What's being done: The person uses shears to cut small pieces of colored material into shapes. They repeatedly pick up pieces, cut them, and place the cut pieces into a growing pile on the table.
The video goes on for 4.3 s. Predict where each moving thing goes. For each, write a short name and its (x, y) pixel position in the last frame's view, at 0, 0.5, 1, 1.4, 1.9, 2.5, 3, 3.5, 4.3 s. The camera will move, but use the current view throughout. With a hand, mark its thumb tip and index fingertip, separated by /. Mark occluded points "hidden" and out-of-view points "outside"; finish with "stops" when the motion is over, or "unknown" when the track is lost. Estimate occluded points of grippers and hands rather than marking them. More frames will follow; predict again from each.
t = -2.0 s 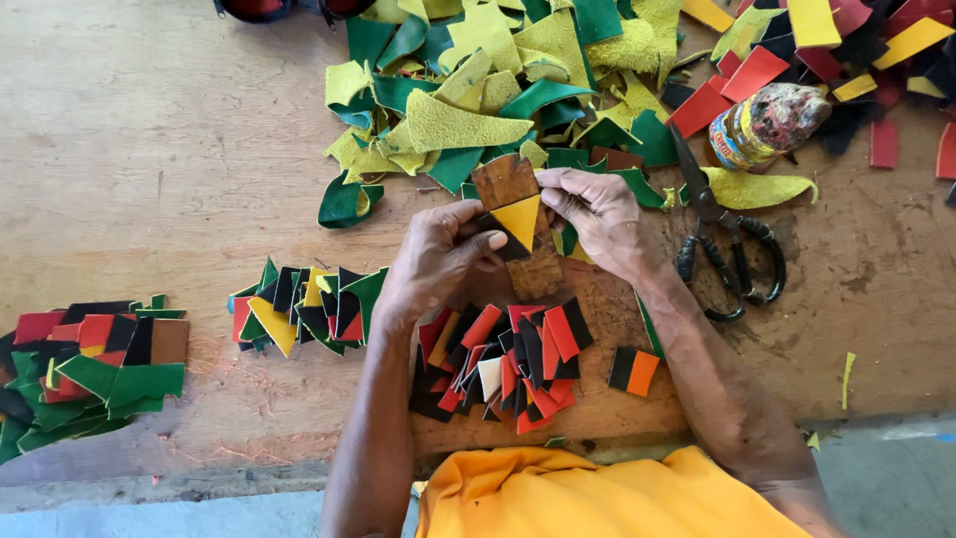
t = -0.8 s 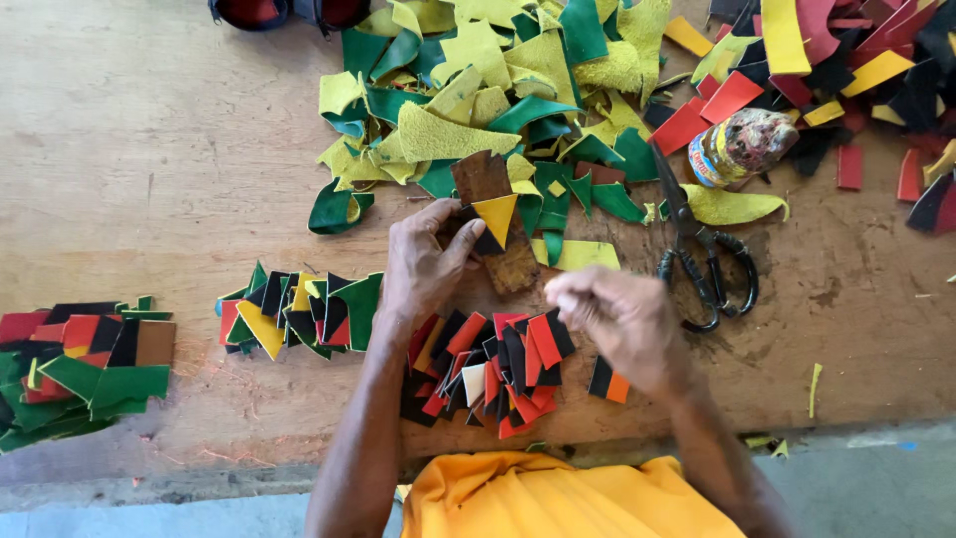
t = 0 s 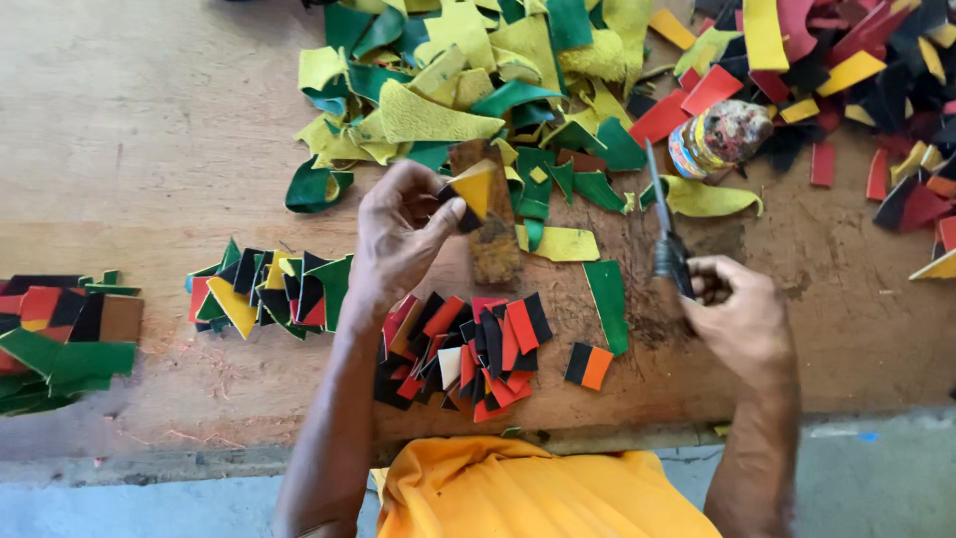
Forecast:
black metal shears: (668, 239) (560, 284) (540, 280) (538, 276) (535, 274) (538, 269) stops
yellow triangle and black leather piece: (469, 194) (497, 201) (498, 196) (497, 194) (494, 196) (505, 200) (507, 200) (494, 198) (497, 202)
left hand: (465, 204)/(455, 194) (501, 225)/(493, 187) (505, 221)/(494, 176) (501, 220)/(490, 174) (498, 222)/(485, 179) (508, 222)/(498, 178) (511, 228)/(502, 182) (505, 230)/(491, 215) (508, 224)/(501, 176)
right hand: (673, 295)/(683, 271) (546, 350)/(532, 302) (513, 325)/(518, 294) (517, 325)/(518, 296) (516, 330)/(520, 305) (519, 312)/(526, 308) (520, 309)/(524, 313) (529, 327)/(530, 300) (521, 325)/(536, 318)

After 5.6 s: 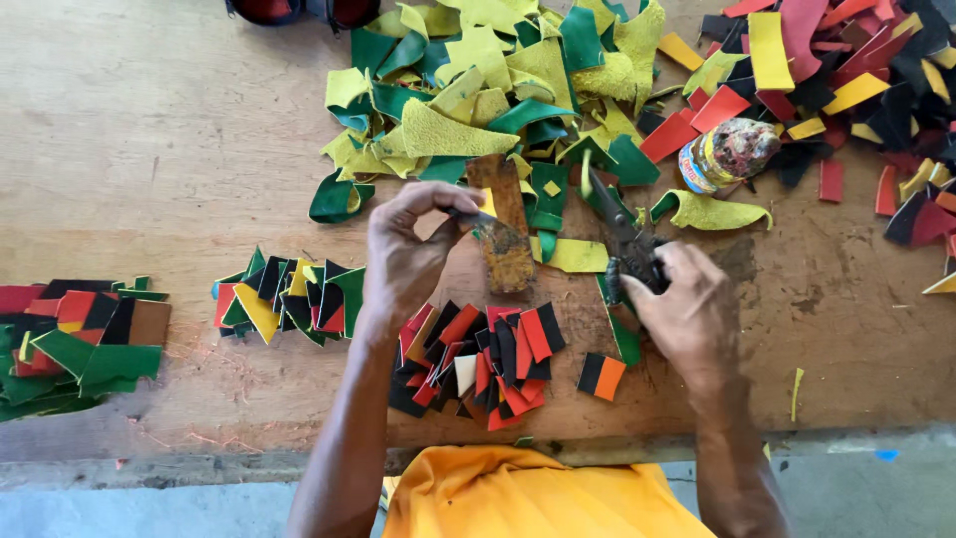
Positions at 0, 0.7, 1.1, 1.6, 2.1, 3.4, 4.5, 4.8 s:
yellow triangle and black leather piece: (482, 212) (487, 215) (492, 206) (493, 217) (490, 212) (491, 220) (490, 221) (436, 195)
brown rectangular template: (502, 227) (502, 227) (501, 216) (498, 217) (495, 212) (494, 219) (489, 217) (437, 198)
left hand: (476, 216)/(477, 201) (478, 227)/(464, 189) (480, 224)/(470, 192) (475, 227)/(462, 190) (475, 226)/(462, 195) (470, 221)/(460, 193) (482, 226)/(468, 203) (433, 200)/(419, 184)
right hand: (623, 276)/(650, 254) (519, 220)/(531, 204) (520, 212)/(527, 197) (517, 212)/(519, 192) (514, 209)/(518, 189) (508, 226)/(511, 191) (507, 218)/(508, 193) (598, 154)/(595, 141)

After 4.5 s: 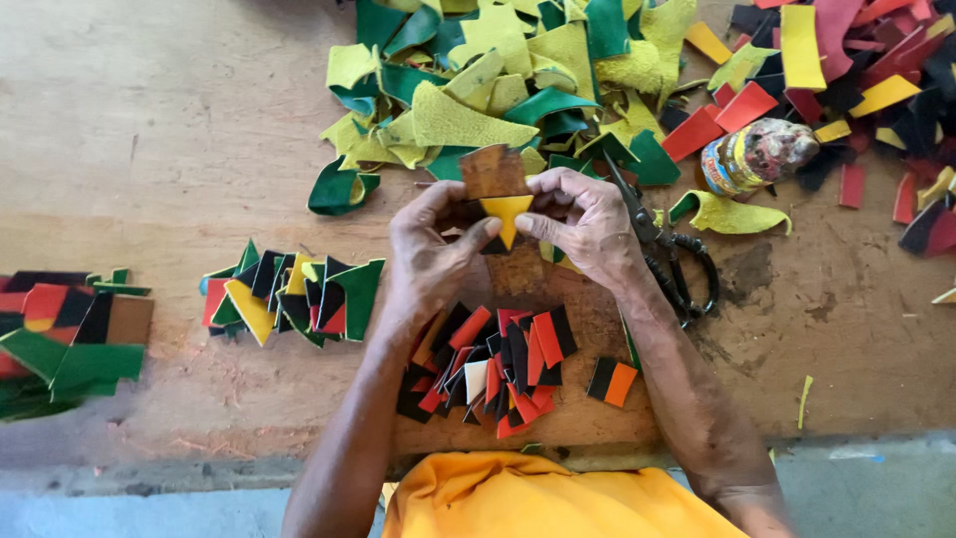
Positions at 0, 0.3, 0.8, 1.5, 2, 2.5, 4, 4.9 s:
black metal shears: (651, 233) (651, 233) (654, 247) (643, 264) (654, 271) stops
yellow triangle and black leather piece: (503, 218) (448, 190) (453, 195) (474, 209) (482, 210) (486, 213) (489, 210) (495, 239)
brown rectangular template: (503, 215) (453, 192) (464, 198) (486, 208) (503, 213) (502, 219) (503, 222) (548, 238)
angular green leather piece: (653, 160) (653, 160) (653, 160) (653, 160) (653, 160) (627, 186) (528, 222) (531, 246)
left hand: (496, 224)/(481, 198) (445, 194)/(430, 176) (449, 198)/(434, 181) (472, 212)/(458, 191) (479, 215)/(465, 193) (482, 214)/(469, 191) (486, 212)/(474, 191) (532, 265)/(528, 206)
right hand: (522, 216)/(524, 189) (625, 153)/(623, 139) (649, 177)/(652, 161) (632, 276)/(638, 243) (652, 197)/(680, 154) (638, 203)/(647, 169) (530, 209)/(541, 171) (550, 260)/(558, 218)

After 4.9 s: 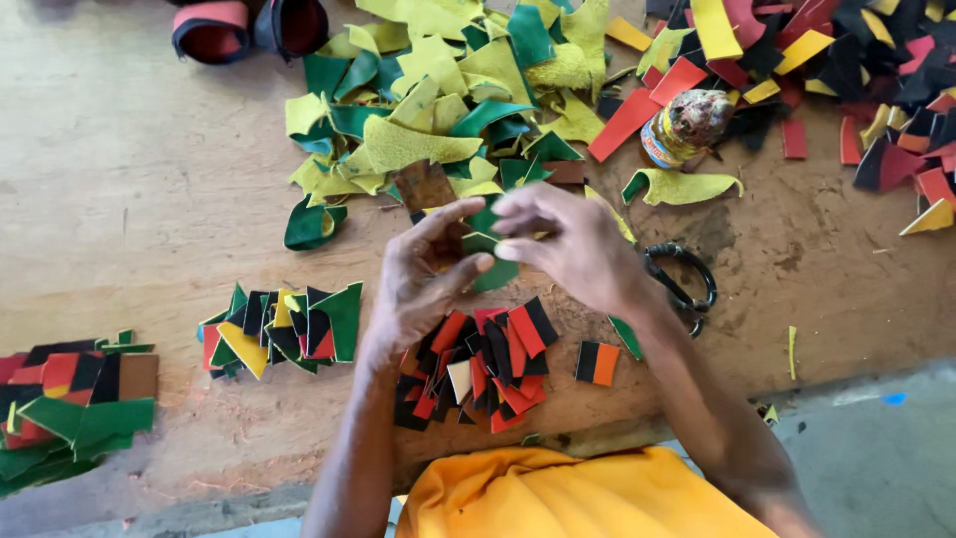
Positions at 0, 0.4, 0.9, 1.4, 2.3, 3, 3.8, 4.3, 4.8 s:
black metal shears: (657, 272) (626, 267) (600, 265) (541, 275) (540, 282) (553, 275) (630, 202) stops
yellow triangle and black leather piece: (453, 242) (449, 238) (443, 233) (436, 225) (441, 233) hidden hidden (437, 220) (440, 211)
brown rectangular template: (429, 194) (429, 194) (429, 194) (429, 194) (429, 194) (429, 194) (429, 194) (425, 226) (433, 213)
angular green leather piece: (487, 244) (470, 219) (478, 182) (478, 179) (481, 193) (517, 211) (504, 245) (501, 209) (482, 215)
left hand: (489, 261)/(478, 208) (462, 240)/(446, 203) (486, 204)/(471, 162) (488, 200)/(463, 155) (491, 213)/(469, 169) (525, 235)/(511, 190) (498, 251)/(486, 212) (439, 224)/(424, 201) (445, 221)/(437, 198)
right hand: (506, 253)/(507, 214) (658, 318)/(670, 290) (585, 323)/(570, 292) (522, 334)/(517, 295) (517, 309)/(530, 311) (535, 295)/(537, 296) (517, 249)/(507, 188) (513, 212)/(516, 188) (496, 216)/(499, 201)

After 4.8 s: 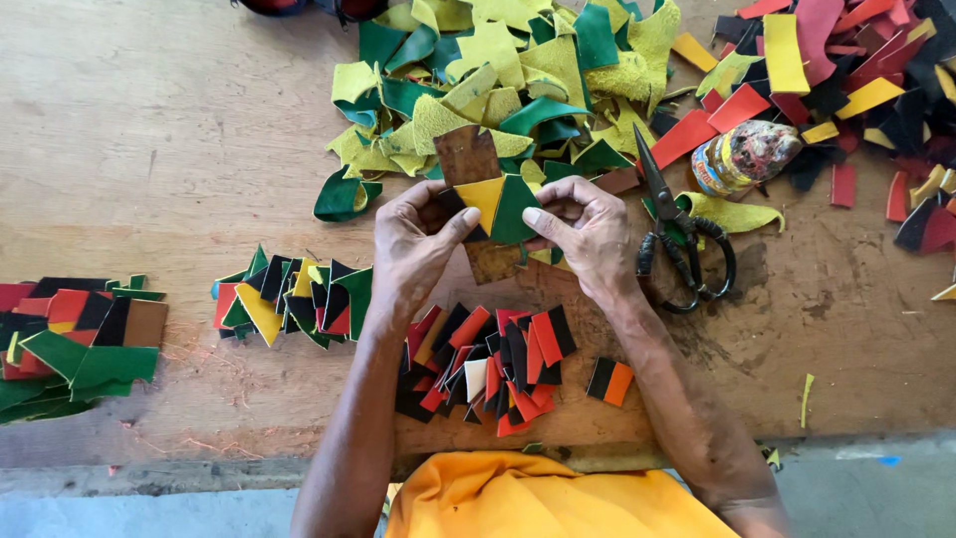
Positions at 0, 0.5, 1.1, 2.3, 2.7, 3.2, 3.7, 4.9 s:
yellow triangle and black leather piece: (476, 202) (469, 206) (463, 205) (375, 283) (362, 280) (343, 283) (325, 285) (325, 285)
brown rectangular template: (480, 205) (474, 210) (463, 209) (455, 195) (455, 195) (455, 195) (455, 195) (470, 194)
angular green leather piece: (514, 211) (507, 216) (498, 219) (374, 298) (362, 295) (353, 290) stops
red and black leather piece: (553, 335) (553, 335) (553, 335) (553, 335) (553, 335) (553, 335) (553, 335) (533, 206)
left hand: (476, 212)/(470, 187) (488, 218)/(470, 193) (481, 214)/(459, 184) (355, 308)/(315, 262) (352, 297)/(309, 252) (360, 308)/(328, 251) (408, 302)/(394, 259) (477, 205)/(471, 174)
right hand: (528, 214)/(533, 199) (521, 219)/(531, 210) (533, 208)/(534, 188) (393, 290)/(359, 267) (378, 290)/(324, 246) (369, 276)/(328, 246) (436, 263)/(416, 222) (550, 218)/(556, 202)

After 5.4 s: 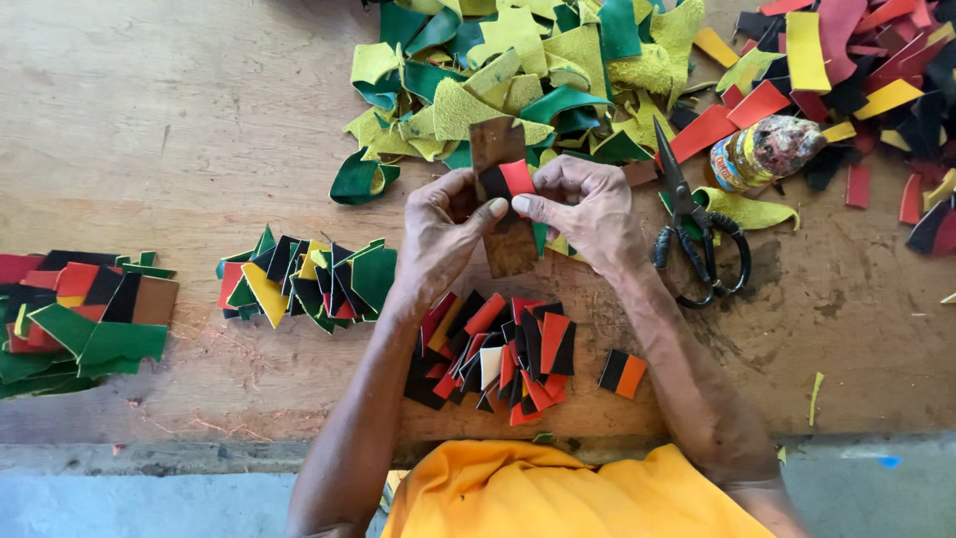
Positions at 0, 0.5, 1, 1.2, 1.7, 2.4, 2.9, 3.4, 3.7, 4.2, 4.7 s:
brown rectangular template: (503, 196) (501, 193) (516, 199) (517, 200) (523, 204) (472, 177) (455, 167) (466, 177) (477, 187) stops
red and black leather piece: (508, 184) (507, 188) (512, 193) (513, 196) (514, 199) (464, 173) (448, 162) (459, 173) (471, 183) stops
left hand: (506, 204)/(501, 174) (503, 204)/(499, 172) (494, 205)/(497, 174) (493, 206)/(498, 176) (500, 207)/(505, 180) (457, 171)/(455, 157) (439, 162)/(434, 151) (454, 170)/(451, 156) (468, 179)/(465, 164) stops
right hand: (513, 196)/(524, 190) (522, 189)/(529, 190) (531, 198)/(533, 171) (530, 203)/(535, 173) (529, 204)/(537, 177) (611, 153)/(609, 140) (667, 147)/(667, 137) (596, 182)/(610, 150) (580, 203)/(574, 180) (526, 201)/(551, 180) (548, 212)/(542, 201)

